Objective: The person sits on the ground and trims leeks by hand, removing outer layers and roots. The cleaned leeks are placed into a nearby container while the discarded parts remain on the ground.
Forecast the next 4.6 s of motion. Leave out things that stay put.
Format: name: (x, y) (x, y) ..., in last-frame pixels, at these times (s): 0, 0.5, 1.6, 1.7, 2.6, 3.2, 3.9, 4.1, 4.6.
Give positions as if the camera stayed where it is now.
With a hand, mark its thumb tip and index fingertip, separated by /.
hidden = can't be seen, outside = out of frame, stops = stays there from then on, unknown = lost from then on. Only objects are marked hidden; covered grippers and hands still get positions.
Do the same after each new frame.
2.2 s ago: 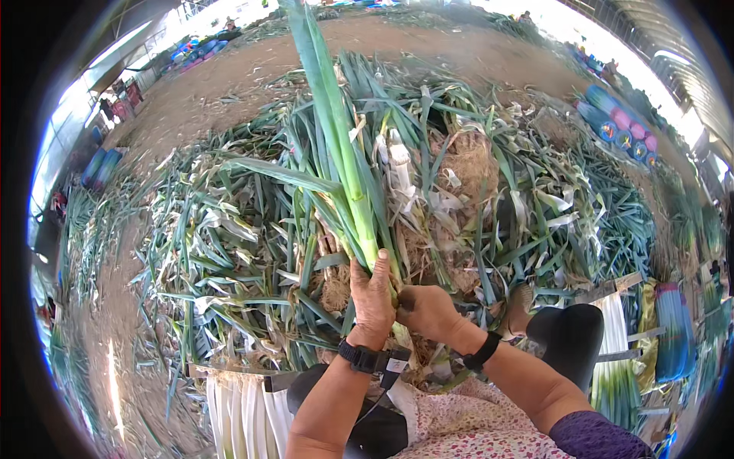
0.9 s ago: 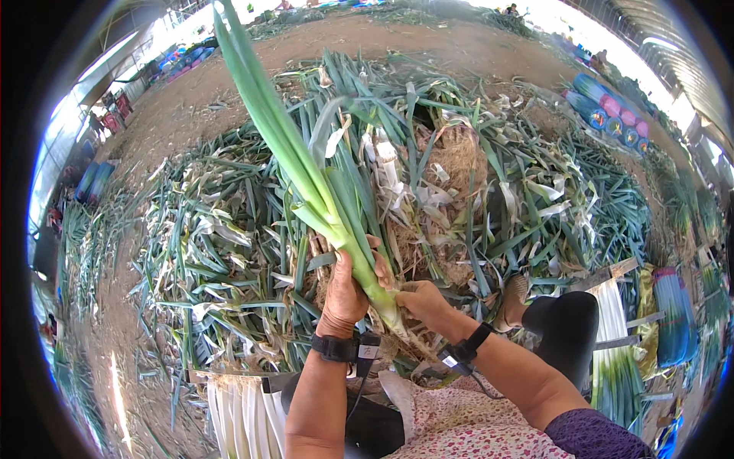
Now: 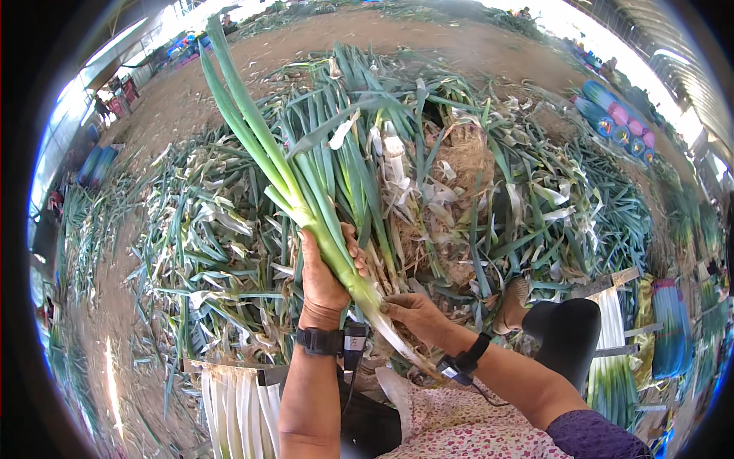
leek: (312, 224) (286, 230) (346, 225) (348, 232) (272, 237) (262, 244) (286, 234) (303, 228) (308, 230)
left hand: (295, 228)/(348, 232) (256, 221)/(300, 218) (362, 235)/(363, 227) (372, 243)/(366, 232) (284, 230)/(276, 228) (264, 226)/(265, 232) (293, 221)/(297, 222) (312, 222)/(323, 217) (330, 223)/(330, 224)
right hand: (383, 307)/(375, 309) (462, 363)/(469, 360) (397, 293)/(397, 285) (407, 276)/(402, 270) (416, 340)/(403, 317) (480, 388)/(473, 381) (396, 315)/(400, 299) (374, 295)/(379, 284) (379, 291)/(386, 286)

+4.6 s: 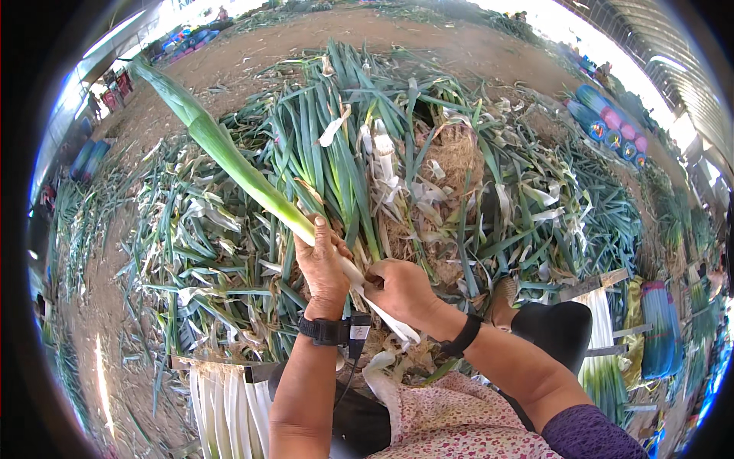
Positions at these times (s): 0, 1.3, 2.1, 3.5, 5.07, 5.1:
leek: (298, 224) (269, 230) (267, 241) (216, 446) hidden hidden
left hand: (320, 217)/(320, 219) (279, 216)/(277, 223) (270, 222)/(278, 234) (204, 441)/(211, 441) (376, 235)/(379, 235) (388, 236)/(390, 237)
right hand: (368, 287)/(375, 282) (400, 330)/(403, 313) (439, 335)/(432, 314) (485, 291)/(483, 292) (421, 295)/(420, 292) (417, 309)/(421, 301)

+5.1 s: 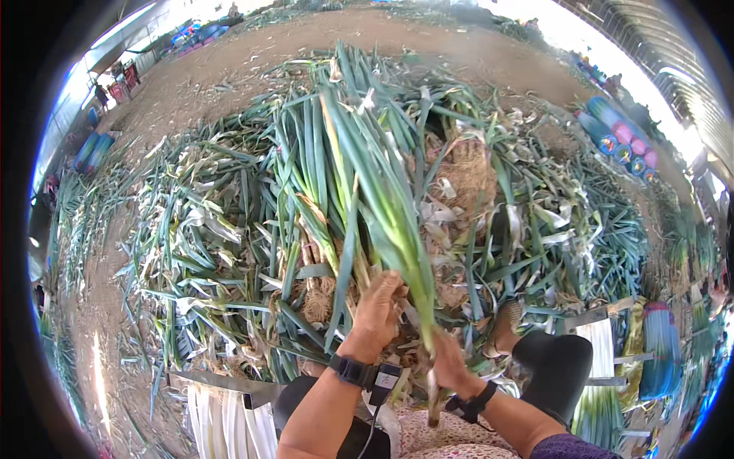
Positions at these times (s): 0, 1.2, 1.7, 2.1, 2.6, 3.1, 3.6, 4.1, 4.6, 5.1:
leek: (413, 262) (355, 231) (363, 261) (343, 273) (357, 259) (329, 275) (359, 261) (341, 264) (296, 263) (256, 265)
left hand: (393, 274)/(395, 273) (366, 276)/(377, 271) (382, 290)/(378, 275) (327, 271)/(354, 277) (352, 274)/(371, 271) (333, 268)/(331, 264) (360, 276)/(380, 264) (340, 261)/(361, 266) (315, 253)/(309, 255) (252, 253)/(246, 250)
right hand: (420, 344)/(424, 334) (396, 326)/(400, 312) (395, 322)/(399, 301) (503, 269)/(500, 268) (385, 325)/(393, 316) (413, 382)/(415, 376) (389, 311)/(389, 298) (393, 324)/(391, 315) (408, 370)/(409, 335) (472, 402)/(478, 397)

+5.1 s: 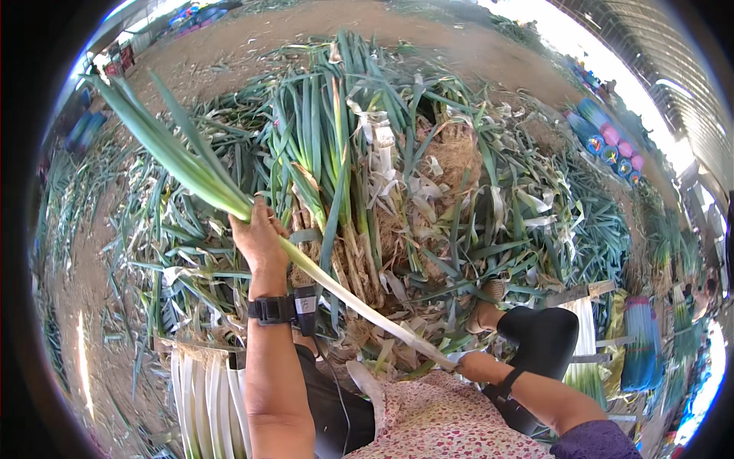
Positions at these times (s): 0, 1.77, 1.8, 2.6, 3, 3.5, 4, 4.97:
leek: (255, 216) (266, 211) (267, 210) (254, 209) (255, 210) (271, 212) (273, 213) (244, 228)
left hand: (256, 196)/(249, 196) (255, 195)/(277, 194) (255, 195)/(277, 193) (240, 203)/(260, 197) (253, 195)/(254, 206) (272, 198)/(276, 205) (279, 199)/(275, 206) (252, 216)/(243, 215)
right hand: (458, 372)/(463, 369) (387, 336)/(389, 325) (385, 335)/(388, 325) (382, 328)/(381, 318) (435, 369)/(433, 360) (386, 334)/(393, 326) (377, 324)/(378, 311) (452, 350)/(454, 340)

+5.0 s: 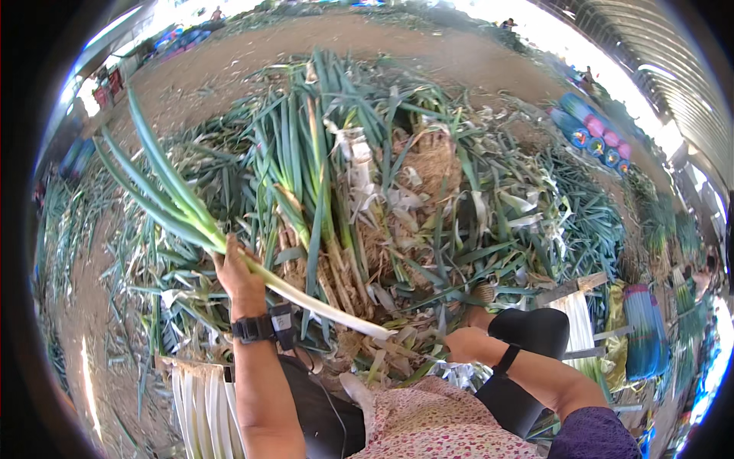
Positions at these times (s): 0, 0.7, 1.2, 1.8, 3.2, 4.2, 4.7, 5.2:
leek: (229, 249) (157, 294) (235, 353) outside hidden hidden hidden hidden
leek: hidden hidden hidden hidden (325, 222) (335, 235) (344, 233) (251, 227)
left hand: (236, 238)/(229, 237) (188, 309)/(178, 289) (104, 351)/(103, 341) outside (311, 244)/(322, 243) (324, 230)/(337, 226) (337, 240)/(332, 223) (254, 209)/(259, 205)
right hand: (438, 354)/(440, 345) (309, 377)/(316, 372) (408, 355)/(407, 348) (431, 340)/(423, 331) (352, 294)/(352, 292) (364, 350)/(364, 321) (349, 268)/(350, 253) (458, 336)/(459, 336)

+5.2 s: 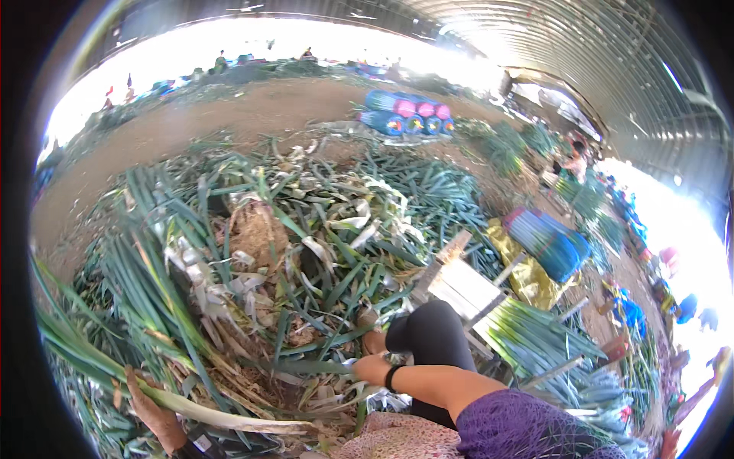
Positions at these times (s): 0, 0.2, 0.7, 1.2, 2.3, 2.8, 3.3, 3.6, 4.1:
leek: (138, 387) (173, 371) (188, 354) (144, 381) (146, 377) (158, 366) (129, 393) (137, 375) (152, 389)
left hand: (130, 371)/(132, 364) (152, 372)/(159, 359) (186, 358)/(188, 348) (129, 378)/(130, 366) (135, 367)/(147, 367) (152, 366)/(170, 363) (118, 380)/(130, 383) (138, 366)/(140, 363) (156, 373)/(153, 371)
right hand: (359, 376)/(361, 375) (284, 379)/(281, 354) (227, 382)/(218, 361) (343, 365)/(346, 352) (263, 314)/(257, 312) (247, 357)/(242, 364) (332, 400)/(315, 371) (251, 413)/(233, 393) (295, 394)/(300, 401)

